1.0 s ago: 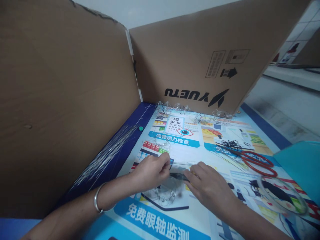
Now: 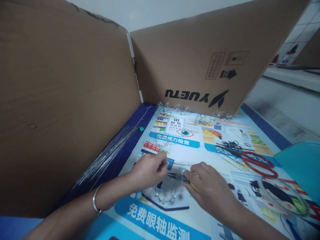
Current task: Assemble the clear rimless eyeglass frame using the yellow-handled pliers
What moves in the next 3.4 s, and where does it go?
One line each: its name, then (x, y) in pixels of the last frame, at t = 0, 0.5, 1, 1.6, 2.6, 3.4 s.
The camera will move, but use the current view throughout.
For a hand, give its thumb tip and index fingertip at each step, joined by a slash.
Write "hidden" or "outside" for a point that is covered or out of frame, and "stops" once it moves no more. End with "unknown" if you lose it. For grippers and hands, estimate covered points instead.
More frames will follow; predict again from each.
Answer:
yellow-handled pliers: (184, 178) (184, 178) (193, 184) stops
clear rimless eyeglass frame: (165, 193) (165, 193) (165, 194) (166, 195) (163, 199) (161, 200)
left hand: (162, 166)/(164, 167) (162, 167)/(164, 168) (161, 167)/(163, 169) (164, 169)/(168, 169) (170, 177)/(169, 183) (170, 179)/(170, 181)
right hand: (185, 181)/(184, 176) (185, 181)/(184, 178) (195, 190)/(197, 186) (185, 200)/(178, 189) (178, 207)/(169, 205) (179, 208)/(168, 203)

